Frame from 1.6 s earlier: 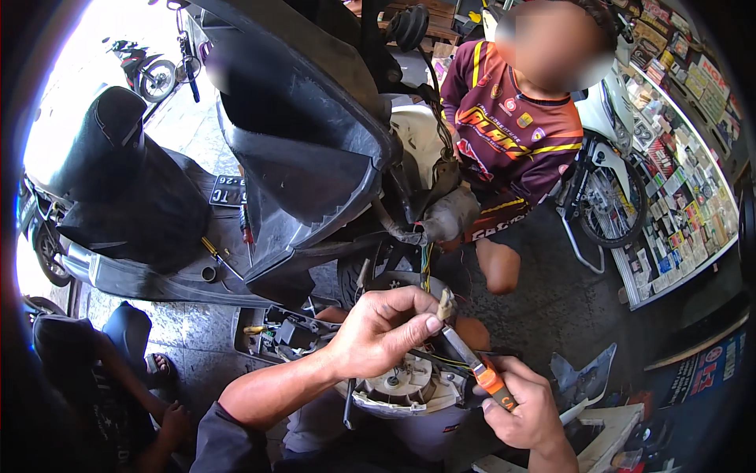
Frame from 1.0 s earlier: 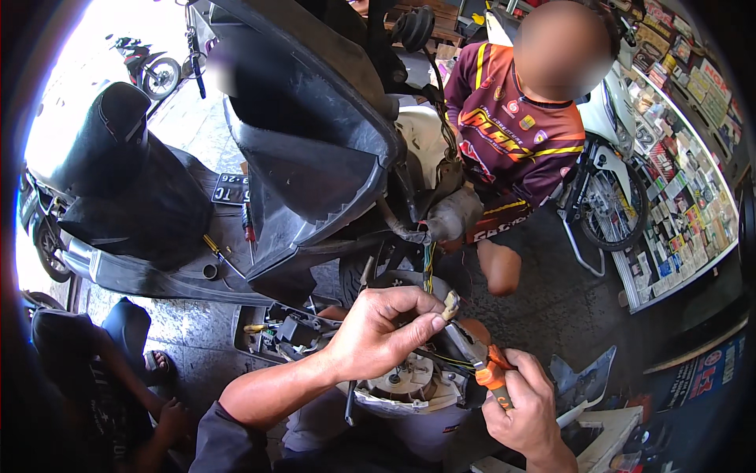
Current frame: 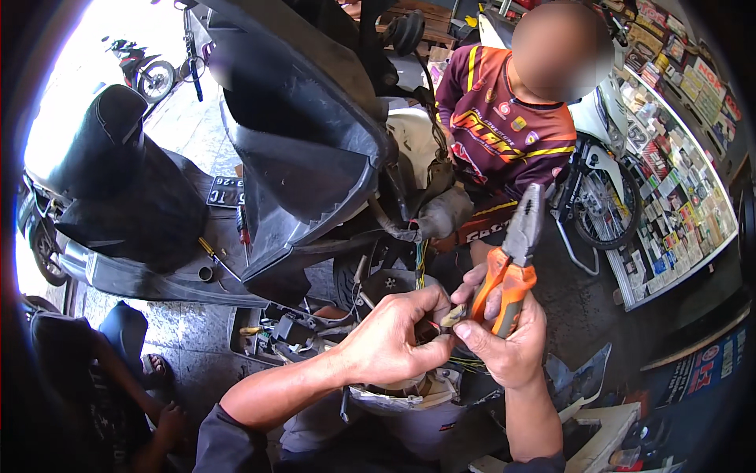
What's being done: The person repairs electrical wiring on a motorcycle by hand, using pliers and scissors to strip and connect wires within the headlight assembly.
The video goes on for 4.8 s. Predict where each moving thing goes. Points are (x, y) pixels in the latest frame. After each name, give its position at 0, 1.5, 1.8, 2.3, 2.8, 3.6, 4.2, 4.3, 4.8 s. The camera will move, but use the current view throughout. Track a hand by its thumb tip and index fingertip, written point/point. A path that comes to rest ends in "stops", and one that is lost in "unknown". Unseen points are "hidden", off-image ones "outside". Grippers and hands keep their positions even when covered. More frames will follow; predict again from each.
orange-handled pliers: (513, 267) (531, 264) (541, 272) (493, 315) (496, 321) (498, 323) (493, 333) (492, 333) (487, 326)
cream plastic connector with wires: (454, 316) (473, 303) (460, 293) (466, 296) (471, 305) (475, 303) (476, 301) (476, 302) (468, 298)
left hand: (445, 339)/(434, 327) (439, 320)/(439, 312) (428, 307)/(429, 308) (436, 311)/(435, 310) (440, 314)/(437, 316) (439, 305)/(445, 310) (439, 308)/(438, 308) (438, 308)/(435, 308) (428, 305)/(428, 306)
right hand: (459, 330)/(488, 315) (472, 311)/(500, 270) (503, 302)/(514, 269) (498, 339)/(496, 323) (503, 338)/(500, 318) (501, 339)/(500, 322) (496, 354)/(494, 331) (496, 354)/(494, 332) (496, 348)/(495, 325)

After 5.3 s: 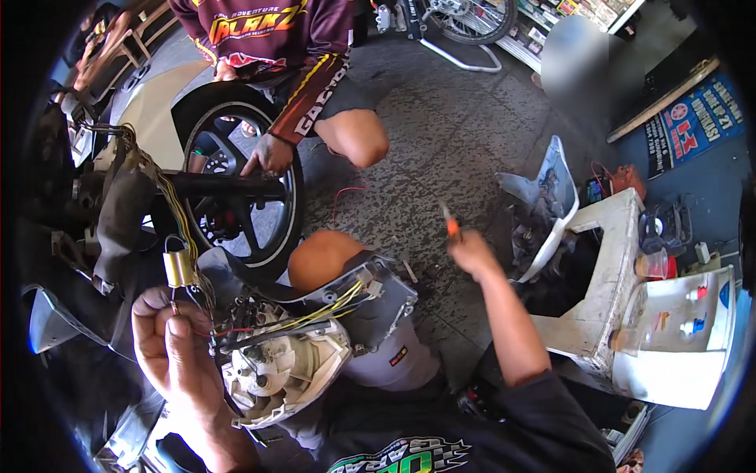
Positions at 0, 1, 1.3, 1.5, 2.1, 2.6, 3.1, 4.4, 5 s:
roll of black electrical tape: (152, 377) (163, 371) (148, 389) (155, 389) (189, 386) (192, 381) (200, 387) (252, 268) (223, 300)
cream plastic connector with wires: (178, 267) hidden hidden hidden (165, 276) (165, 276) (165, 276) hidden (148, 290)
left hand: (174, 313)/(175, 297) (169, 371)/(161, 369) (164, 400)/(149, 391) (187, 408)/(148, 396) (226, 393)/(162, 352) (229, 379)/(170, 349) (234, 384)/(170, 359) (230, 263)/(204, 232) (192, 305)/(194, 296)
right hand: (451, 245)/(453, 246) (482, 149)/(474, 161) (360, 234)/(357, 208) (213, 421)/(189, 383) (218, 383)/(192, 356) (230, 372)/(210, 377) (237, 364)/(227, 379) (283, 266)/(276, 249) (232, 292)/(228, 278)

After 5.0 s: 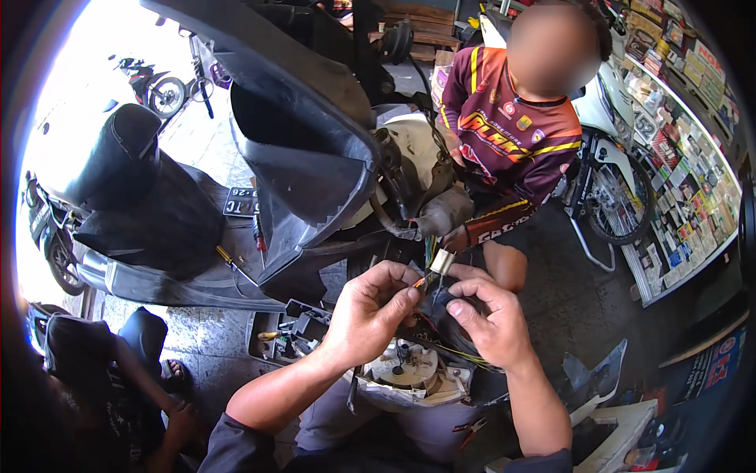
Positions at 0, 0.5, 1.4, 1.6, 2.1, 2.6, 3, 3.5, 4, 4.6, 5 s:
roll of black electrical tape: (444, 305) (440, 303) (443, 308) (443, 310) (440, 308) (436, 306) (448, 275) (444, 267) (457, 296) (450, 302) (450, 302)
cream plastic connector with wires: (442, 261) (452, 271) (453, 277) (455, 279) (440, 264) (443, 279) (457, 279) (468, 281) (477, 279) (465, 278) (468, 290)
left hand: (418, 290)/(421, 286) (422, 297)/(424, 286) (424, 298)/(423, 290) (428, 300)/(425, 292) (418, 287)/(414, 274) (424, 289)/(424, 291) (436, 292)/(435, 294) (445, 286)/(444, 286) (447, 291)/(449, 286) (438, 284)/(440, 278) (439, 282)/(441, 274)
right hand: (453, 306)/(451, 296) (448, 305)/(448, 295) (451, 308)/(450, 295) (450, 309)/(451, 298) (438, 293)/(446, 284) (450, 303)/(440, 265) (459, 298)/(457, 282) (458, 293)/(457, 276) (474, 282)/(471, 278) (447, 317)/(452, 282) (454, 310)/(463, 285)

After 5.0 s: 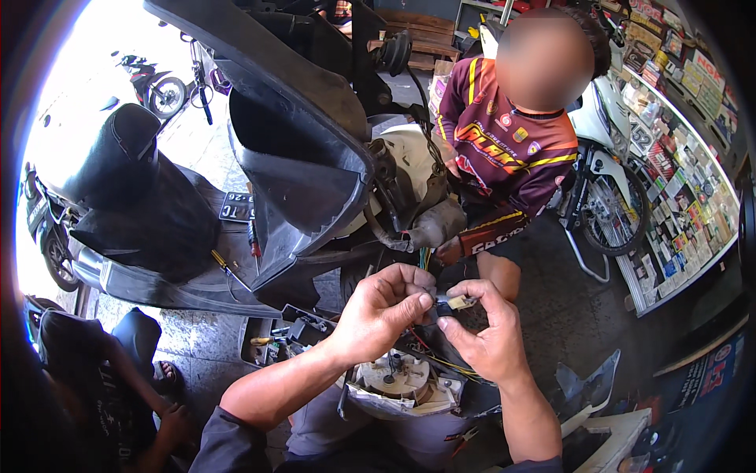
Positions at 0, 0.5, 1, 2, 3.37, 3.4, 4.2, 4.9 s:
roll of black electrical tape: (441, 312) (438, 319) (442, 325) (426, 295) (444, 281) (444, 281) (440, 313) (437, 304)
cream plastic connector with wires: (458, 302) (460, 309) (470, 292) (463, 311) (468, 305) (468, 305) (456, 288) (450, 285)
left hand: (430, 293)/(432, 285) (442, 283)/(444, 305) (438, 328)/(443, 303) (436, 309)/(445, 282) (441, 308)/(434, 311) (442, 308)/(435, 311) (410, 309)/(431, 289) (426, 301)/(419, 302)
right hand: (445, 321)/(454, 295) (449, 316)/(462, 299) (454, 307)/(461, 295) (444, 322)/(454, 316) (447, 308)/(452, 298) (447, 308)/(452, 297) (451, 309)/(458, 281) (431, 318)/(442, 292)

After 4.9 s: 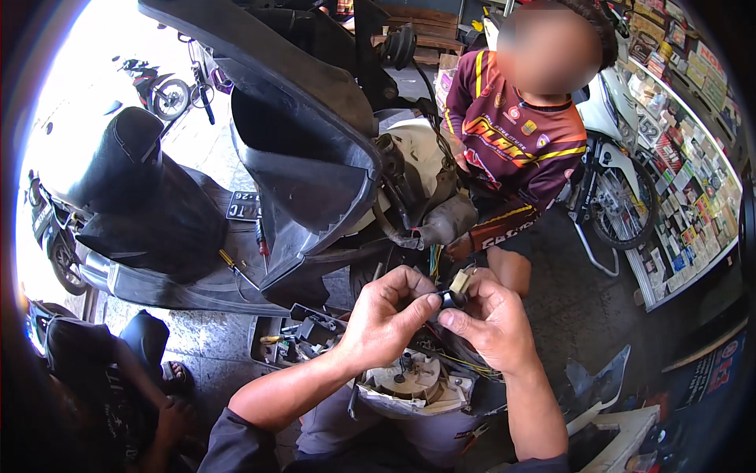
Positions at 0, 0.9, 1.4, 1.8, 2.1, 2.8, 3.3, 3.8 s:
roll of black electrical tape: (448, 302) (445, 280) (463, 315) (450, 308) (434, 302) (442, 280) (444, 316) (440, 291)
cream plastic connector with wires: (461, 283) (469, 286) (475, 284) (469, 287) (469, 296) (481, 299) (475, 299) (476, 309)
left hand: (437, 299)/(430, 300) (447, 302)/(446, 291) (445, 304)/(450, 299) (459, 309)/(459, 311) (444, 311)/(430, 270) (451, 288)/(449, 269) (448, 323)/(458, 287) (449, 315)/(441, 271)
right hand: (442, 316)/(453, 290) (462, 301)/(463, 280) (470, 295)/(472, 287) (459, 298)/(468, 284) (460, 307)/(470, 292) (463, 302)/(471, 292) (457, 303)/(467, 291) (458, 313)/(469, 302)

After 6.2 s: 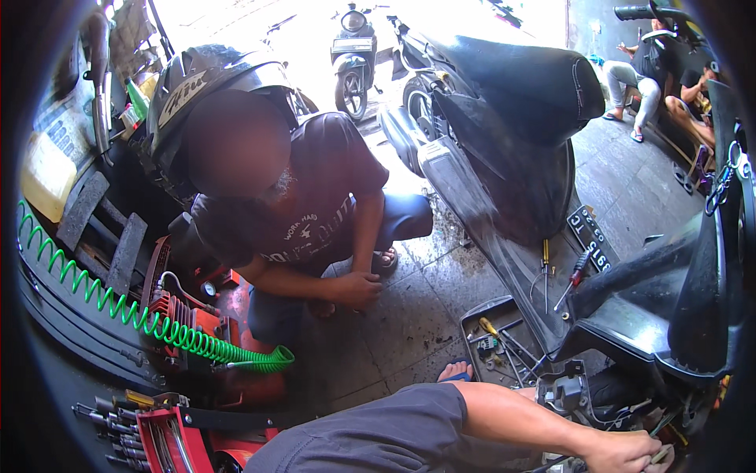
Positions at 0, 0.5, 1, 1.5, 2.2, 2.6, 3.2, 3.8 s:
cream plastic connector with wires: (659, 454) (650, 431) (646, 423) (665, 430) (665, 430) (665, 430) (652, 466) (661, 455)
left hand: (649, 465)/(647, 468) (635, 441)/(640, 431) (637, 431)/(630, 425) unknown

